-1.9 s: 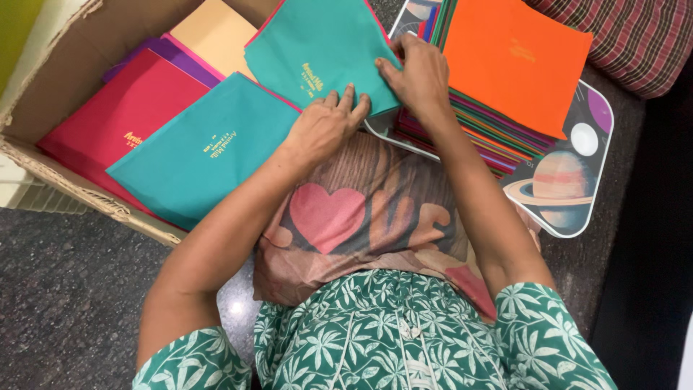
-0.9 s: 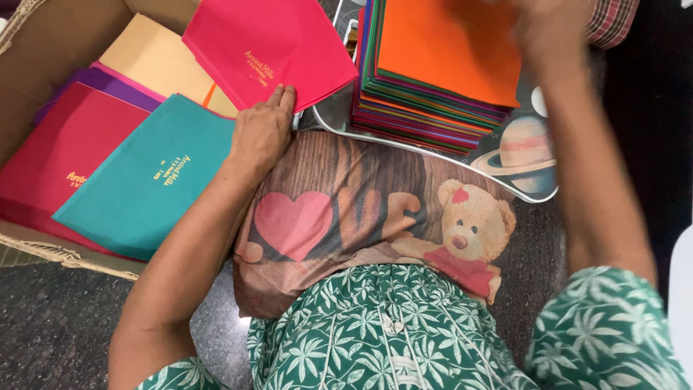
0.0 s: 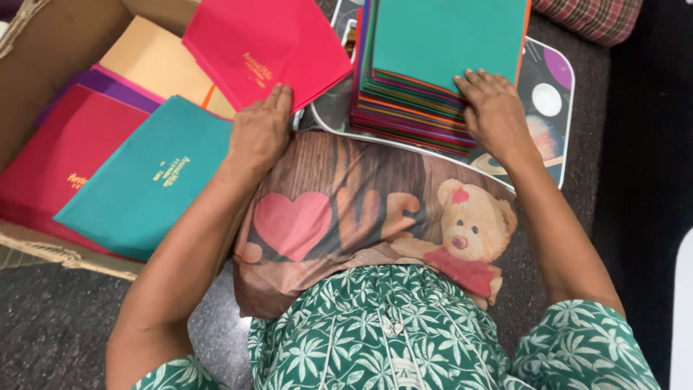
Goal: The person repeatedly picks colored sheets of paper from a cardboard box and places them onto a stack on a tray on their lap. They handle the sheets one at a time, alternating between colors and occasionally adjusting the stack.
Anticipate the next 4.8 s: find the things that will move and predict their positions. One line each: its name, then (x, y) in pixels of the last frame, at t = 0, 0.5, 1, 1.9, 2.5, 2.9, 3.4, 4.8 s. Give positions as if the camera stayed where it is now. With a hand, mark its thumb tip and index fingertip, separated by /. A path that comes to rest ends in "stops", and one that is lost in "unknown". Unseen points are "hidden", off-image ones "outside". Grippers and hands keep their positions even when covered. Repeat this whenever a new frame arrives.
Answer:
bright pink-red sheet with gold logo: (267, 47) (290, 55) (351, 44) (454, 27) (457, 44) stops
teal sheet with gold logo: (155, 177) (155, 177) (146, 177) (147, 174) (164, 141) (285, 97) (374, 160) (337, 183)
left hand: (281, 114)/(285, 85) (302, 133)/(315, 101) (237, 108)/(239, 109) (231, 99)/(232, 107) (233, 80)/(233, 79) (221, 69)/(217, 48) (298, 95)/(292, 70) (356, 164)/(348, 144)
right hand: (468, 102)/(458, 76) (329, 42)/(323, 34) outside (464, 78)/(443, 55) (254, 145)/(251, 122) (339, 95)/(342, 76) (433, 188)/(427, 178) (394, 173)/(392, 159)

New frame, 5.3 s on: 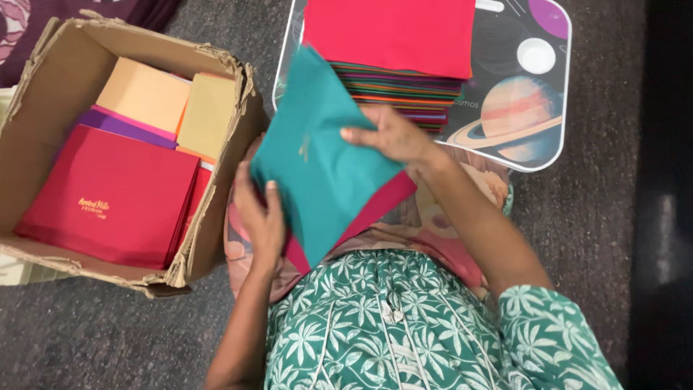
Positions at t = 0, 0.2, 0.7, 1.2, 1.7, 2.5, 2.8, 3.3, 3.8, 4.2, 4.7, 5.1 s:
teal sheet with gold logo: (319, 155) (324, 82) (385, 19) (387, 24) (377, 40) (378, 52) (378, 52) hidden hidden hidden hidden hidden
magenta sheet with gold logo: (374, 208) (374, 208) (374, 208) (374, 208) (374, 208) (317, 185) (309, 178) (377, 42) (384, 30) (379, 32) (356, 46) (279, 61)
left hand: (272, 184)/(246, 163) (257, 169)/(251, 149) (298, 33)/(303, 40) (313, 53)/(308, 56) (304, 50)/(295, 53) (274, 151)/(256, 134) (256, 176)/(241, 162) unknown
right hand: (343, 135)/(332, 129) (333, 52)/(323, 40) (434, 24)/(436, 14) (444, 33)/(457, 10) (443, 74)/(449, 66) (358, 160)/(358, 151) (356, 151)/(357, 144) (452, 4)/outside (450, 16)/(456, 7) (449, 19)/(462, 3) (381, 27)/outside (381, 35)/(404, 1)

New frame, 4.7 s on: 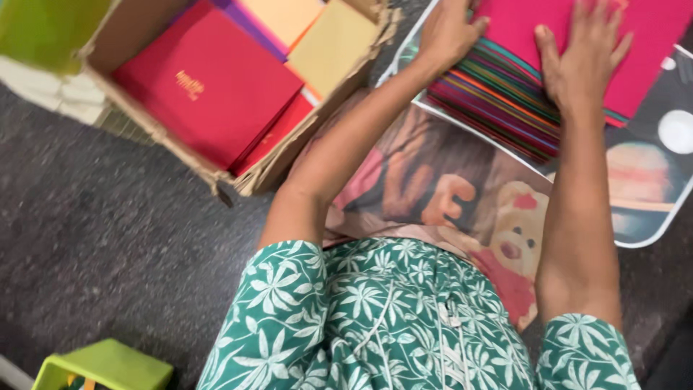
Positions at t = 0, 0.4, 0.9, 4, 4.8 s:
magenta sheet with gold logo: (601, 38) (564, 31) stops
dark red sheet with gold logo: (208, 83) (208, 83) (213, 84) hidden (455, 153)
left hand: (481, 20)/(465, 10) (302, 54)/(308, 54) (287, 64)/(295, 63) (305, 65)/(304, 72) (299, 65)/(291, 74)

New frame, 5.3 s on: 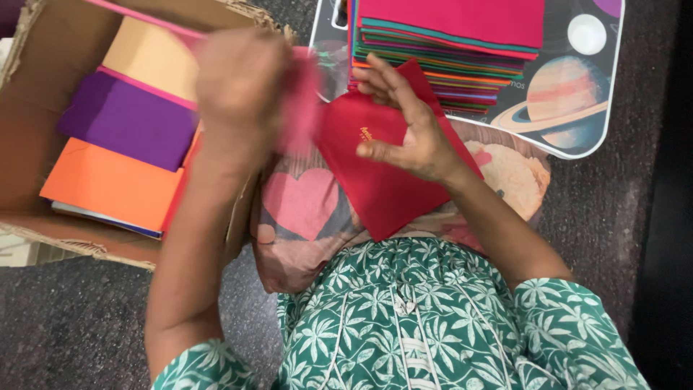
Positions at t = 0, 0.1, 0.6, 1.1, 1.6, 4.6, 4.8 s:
light pink sheet with gold logo: (287, 87) (278, 74) (420, 57) outside (439, 1) (427, 1) (427, 1)
left hand: (281, 73)/(280, 63) (356, 81)/(367, 60) (328, 20)/(324, 6) outside (362, 30)/(373, 12) (439, 139)/(443, 112) (366, 108)/(350, 69)
right hand: (364, 147)/(378, 67) (367, 133)/(384, 64) (491, 34)/(491, 16) outside (524, 41)/(511, 18) (446, 18)/(452, 17) (439, 74)/(440, 65)

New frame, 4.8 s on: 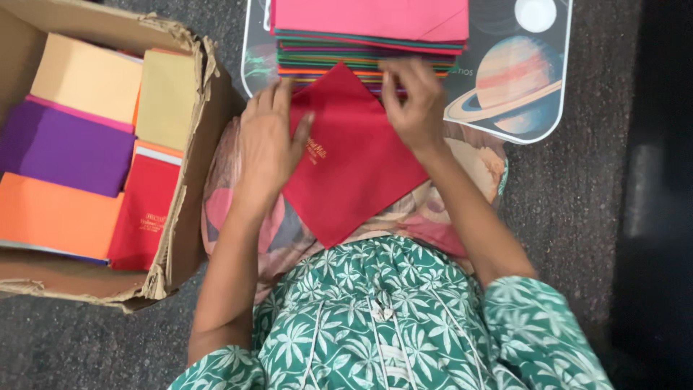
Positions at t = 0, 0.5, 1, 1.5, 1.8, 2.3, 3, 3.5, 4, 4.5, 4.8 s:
dark red sheet with gold logo: (344, 154) (354, 143) outside outside outside outside outside outside outside stops
bundle of small orange, white and red sheets: (146, 207) (146, 207) (146, 207) (146, 207) (146, 207) (146, 207) (146, 207) (146, 207) (146, 207) (146, 207) (164, 214)
left hand: (315, 120)/(294, 82) (284, 104)/(272, 88) (283, 124)/(276, 108) (294, 133)/(291, 122) (295, 132)/(291, 124) (308, 105)/(307, 88) (301, 19)/outside (303, 22)/(293, 6) (203, 62)/(198, 51) (188, 151)/(182, 127) (198, 142)/(197, 134)
right hand: (389, 80)/(389, 71) (391, 126)/(385, 113) outside (405, 45)/(388, 15) (397, 49)/(384, 12) (387, 11)/outside (450, 36)/outside (447, 42)/outside (383, 72)/(404, 19) (389, 64)/(416, 16) (393, 63)/(418, 15)

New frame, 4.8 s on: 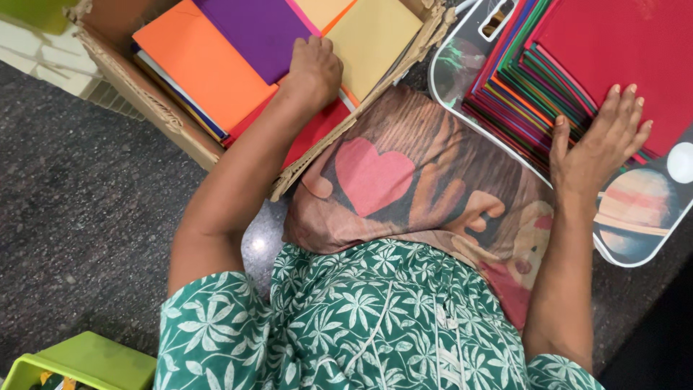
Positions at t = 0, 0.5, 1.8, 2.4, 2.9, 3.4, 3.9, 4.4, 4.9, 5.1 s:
bundle of small orange, white and red sheets: (309, 128) (301, 132) (453, 37) outside (690, 94) (666, 47) (620, 16) (617, 16) (640, 23) (616, 32)
left hand: (329, 74)/(329, 66) (326, 92)/(321, 82) (352, 31)/(345, 4) (443, 124)/(459, 109) (414, 37)/(436, 37) (431, 82)/(436, 36) (418, 102)/(434, 62) (513, 59)/(503, 43) (523, 54)/(521, 50) (522, 59)/(517, 54)
right hand: (562, 117)/(616, 91) (559, 112)/(618, 84) (563, 82)/(614, 45) (537, 43)/(466, 39) (486, 101)/(486, 63) (623, 34)/(625, 20) outside outside (624, 15)/outside (590, 24)/outside

